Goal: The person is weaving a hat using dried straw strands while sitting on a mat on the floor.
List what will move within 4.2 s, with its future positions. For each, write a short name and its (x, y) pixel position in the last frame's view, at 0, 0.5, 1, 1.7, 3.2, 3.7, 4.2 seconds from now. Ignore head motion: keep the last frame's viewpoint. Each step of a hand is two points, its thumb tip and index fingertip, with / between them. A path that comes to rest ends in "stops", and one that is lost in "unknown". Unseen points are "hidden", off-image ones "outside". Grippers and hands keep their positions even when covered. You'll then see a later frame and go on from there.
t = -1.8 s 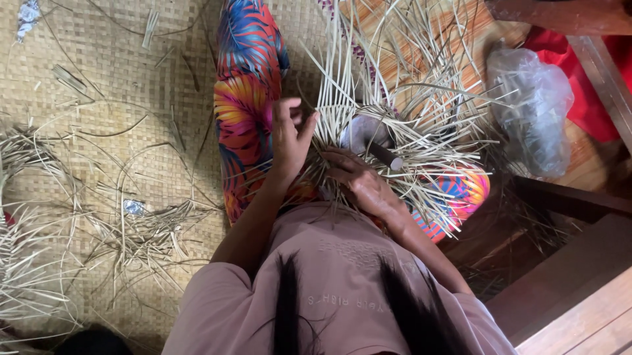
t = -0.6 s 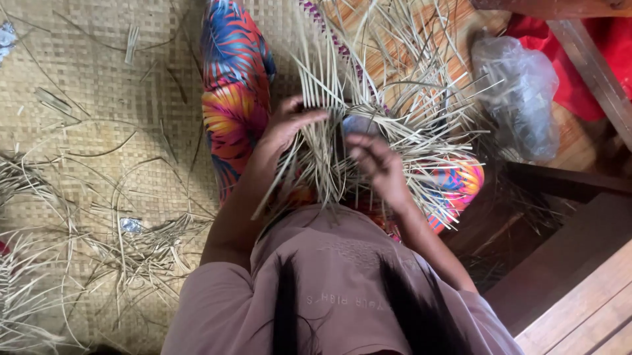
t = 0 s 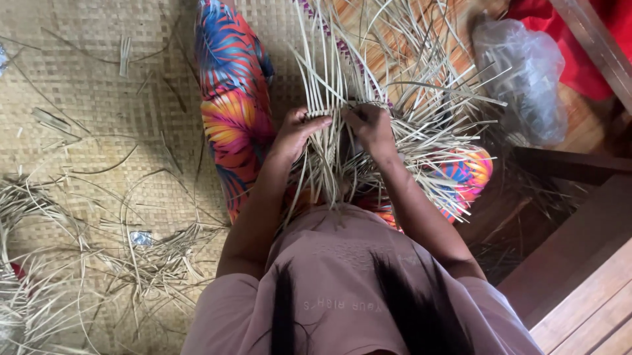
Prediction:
left hand: (330, 123)/(326, 114) (330, 125)/(326, 113) (332, 128)/(324, 111) (333, 131)/(326, 113) (308, 98)/(320, 106) (337, 113)/(328, 109) (323, 116)/(323, 111)
right hand: (340, 116)/(345, 123) (347, 117)/(351, 118) (337, 113)/(347, 116) (327, 114)/(350, 117) (381, 157)/(386, 152) (396, 139)/(379, 154) (411, 110)/(390, 140)

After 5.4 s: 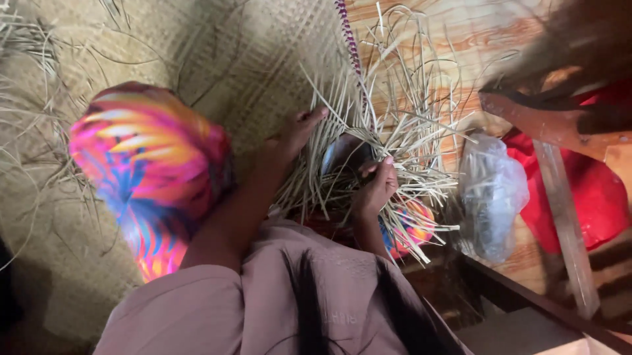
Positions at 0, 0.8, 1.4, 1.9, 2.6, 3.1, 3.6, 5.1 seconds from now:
partly woven straw hat on a round mold: (353, 160) (393, 164) (395, 179) (390, 188) (379, 184) (369, 183) stops
left hand: (322, 111)/(317, 121) (333, 180)/(321, 155) (354, 187)/(351, 184) (372, 204)/(387, 179) (357, 143)/(360, 140) (342, 140)/(344, 138) (339, 140)/(332, 120) (342, 157)/(343, 155)
right hand: (394, 159)/(370, 174) (357, 178)/(357, 157) (351, 227)/(345, 219) (404, 281)/(394, 271) (352, 206)/(351, 199) (371, 145)/(369, 146) (358, 147)/(373, 160) (363, 170)/(375, 147)

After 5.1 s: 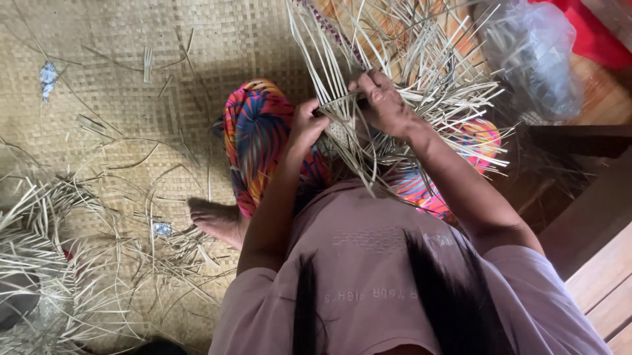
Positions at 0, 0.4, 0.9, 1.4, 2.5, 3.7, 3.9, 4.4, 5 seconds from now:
left hand: (334, 116)/(333, 113) (335, 108)/(335, 101) (337, 122)/(335, 106) (325, 109)/(326, 113) (325, 114)/(326, 108) (324, 112)/(325, 108) (325, 112)/(325, 108) (316, 112)/(320, 112) (315, 110)/(316, 112)
right hand: (358, 115)/(354, 87) (342, 118)/(339, 87) (329, 74)/(330, 63) (332, 90)/(333, 76) (337, 104)/(341, 91) (343, 92)/(346, 85) (344, 93)/(346, 85) (345, 95)/(347, 86) (346, 99)/(343, 91)

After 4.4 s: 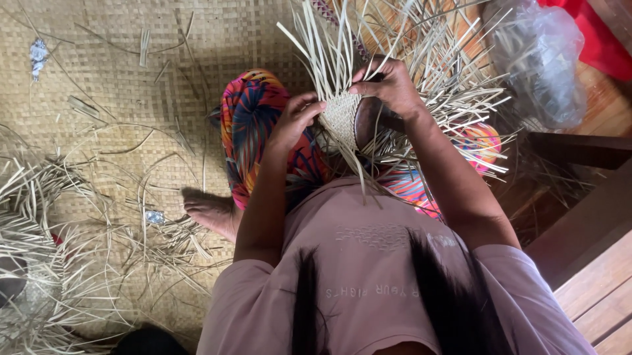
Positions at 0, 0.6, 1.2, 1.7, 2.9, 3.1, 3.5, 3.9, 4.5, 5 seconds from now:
right hand: (352, 89)/(355, 79) (353, 93)/(351, 84) (351, 92)/(350, 82) (349, 91)/(347, 82) (345, 112)/(334, 92) (336, 108)/(333, 90) (335, 104)/(333, 91) (342, 95)/(344, 87) (344, 90)/(344, 83) (343, 102)/(338, 85)

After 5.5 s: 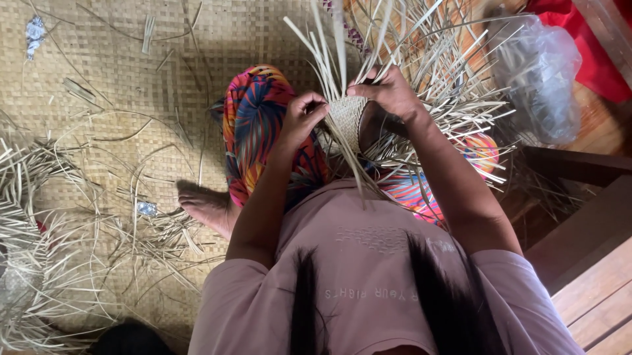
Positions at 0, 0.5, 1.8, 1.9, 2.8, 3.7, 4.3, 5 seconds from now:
right hand: (350, 94)/(351, 87) (352, 96)/(353, 87) (338, 108)/(340, 97) (334, 108)/(335, 100) (334, 114)/(331, 107) (326, 101)/(339, 91) (322, 92)/(333, 90) (324, 106)/(343, 99)

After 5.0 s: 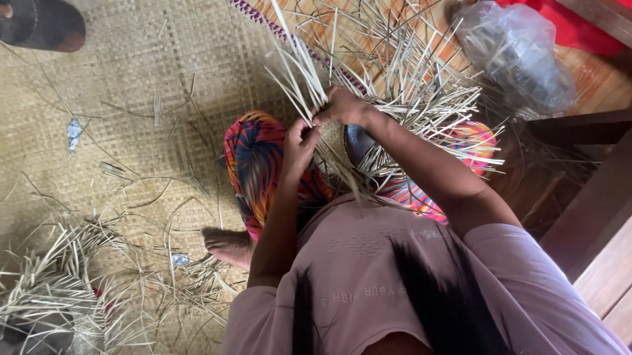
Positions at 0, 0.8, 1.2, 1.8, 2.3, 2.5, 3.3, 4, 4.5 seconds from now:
left hand: (319, 129)/(318, 130) (317, 123)/(318, 121) (319, 127)/(318, 123) (323, 127)/(325, 125) (321, 122)/(322, 127) (326, 125)/(324, 127) (326, 118)/(328, 118) stops
right hand: (313, 131)/(331, 120) (317, 120)/(321, 118) (313, 122)/(321, 118) (315, 122)/(327, 115) (318, 116)/(324, 109) (314, 113)/(324, 107) (327, 118)/(333, 109) (328, 120)/(327, 113) (328, 123)/(327, 114)

